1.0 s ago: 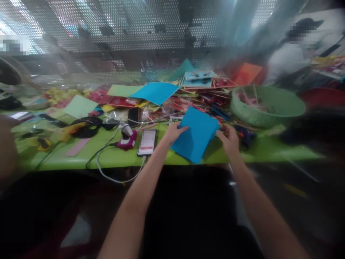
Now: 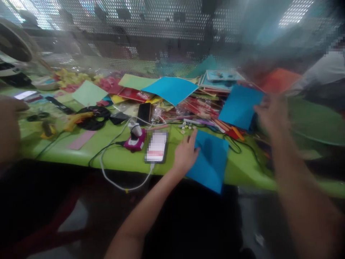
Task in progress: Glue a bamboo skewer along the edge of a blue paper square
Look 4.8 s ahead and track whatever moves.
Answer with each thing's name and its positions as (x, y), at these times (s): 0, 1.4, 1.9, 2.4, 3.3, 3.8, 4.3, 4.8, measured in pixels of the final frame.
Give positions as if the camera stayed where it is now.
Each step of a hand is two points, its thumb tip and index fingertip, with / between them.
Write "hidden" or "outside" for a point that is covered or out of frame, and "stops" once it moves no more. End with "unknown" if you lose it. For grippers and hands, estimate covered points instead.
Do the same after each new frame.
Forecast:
blue paper square: (241, 107) (239, 107) (241, 100) (243, 92) (237, 113) stops
left hand: (196, 148)/(195, 131) (205, 166)/(205, 154) (203, 164)/(205, 153) (202, 163)/(205, 153) (204, 166)/(205, 154) stops
right hand: (247, 109)/(251, 98) (232, 124)/(230, 120) unknown

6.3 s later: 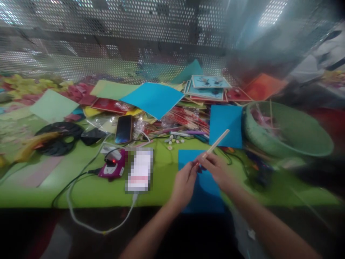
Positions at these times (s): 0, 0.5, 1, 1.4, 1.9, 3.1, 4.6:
blue paper square: (201, 183) (201, 183) (201, 183) (199, 179) (189, 178) (197, 182) (198, 180)
bamboo skewer: (211, 148) (243, 138) (226, 153) (229, 155) hidden (195, 160) (197, 160)
bamboo skewer: (211, 149) (244, 139) (227, 154) (230, 156) hidden hidden (195, 147)
clear and red plastic sleeve: (204, 156) (193, 183) hidden hidden hidden hidden hidden
left hand: (196, 165)/(199, 173) (173, 211)/(175, 223) outside/(167, 229) (200, 213)/(203, 189) (184, 191)/(187, 182) (185, 186)/(183, 170) (182, 175)/(181, 162)
right hand: (198, 158)/(198, 162) (249, 130)/(247, 131) (211, 151)/(210, 151) (216, 152)/(216, 152) unknown

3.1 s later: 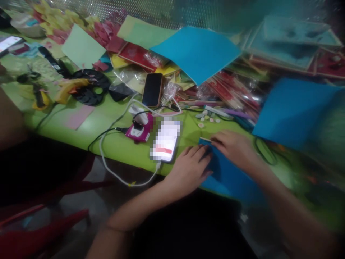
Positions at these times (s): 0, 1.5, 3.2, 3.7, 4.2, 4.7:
left hand: (212, 171)/(212, 154) (210, 159)/(211, 144) unknown
right hand: (213, 141)/(211, 140) (251, 152)/(250, 151) unknown

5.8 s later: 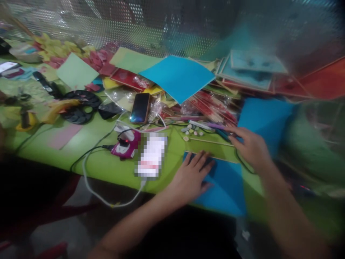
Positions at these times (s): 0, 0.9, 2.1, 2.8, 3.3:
blue paper square: (264, 126) (264, 126) (228, 29) (192, 86) (192, 86)
right hand: (229, 136)/(223, 129) (250, 128)/(244, 112) (223, 87)/(211, 79) (262, 140)/(261, 137) (258, 137)/(266, 127)

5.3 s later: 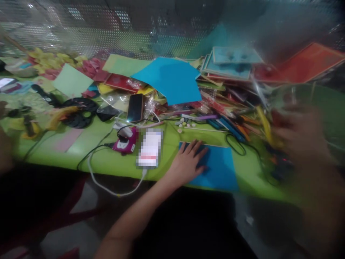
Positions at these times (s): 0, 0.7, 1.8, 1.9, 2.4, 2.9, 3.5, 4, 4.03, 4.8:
bamboo skewer: (205, 130) (205, 130) (210, 124) (214, 111) (235, 139) (237, 176) (233, 177) stops
yellow-handled scissors: (264, 122) (239, 115) (243, 117) stops
left hand: (206, 168)/(206, 148) (205, 166)/(207, 149) (208, 169)/(209, 151) (208, 169)/(209, 151) (203, 166)/(204, 148) (206, 166)/(206, 147) (210, 168)/(209, 147) (215, 171)/(215, 149) stops
right hand: (266, 129)/(281, 109) (243, 114)/(242, 101) (215, 127)/(216, 128) (217, 120)/(218, 120) (235, 144)/(234, 137) (238, 180)/(236, 180) (236, 182)/(233, 181) (235, 182)/(233, 180) stops

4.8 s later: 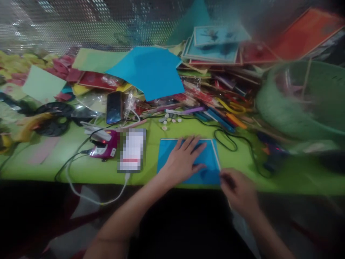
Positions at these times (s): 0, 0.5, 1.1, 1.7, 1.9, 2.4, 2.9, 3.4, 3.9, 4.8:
left hand: (204, 167)/(204, 144) (207, 168)/(211, 147) (210, 168)/(212, 148) (210, 168)/(213, 149) (210, 168)/(213, 149) (210, 167)/(213, 149) (210, 168)/(213, 149) (211, 168)/(214, 149) (213, 169)/(214, 150) (214, 169)/(214, 149)
right hand: (223, 177)/(220, 175) (222, 176)/(219, 174) (220, 175)/(217, 173) (218, 173)/(217, 170) (216, 174)/(215, 167) (216, 173)/(215, 167) (222, 173)/(220, 167) (233, 164)/(231, 159) (223, 121)/(218, 118) (195, 112)/(193, 110)

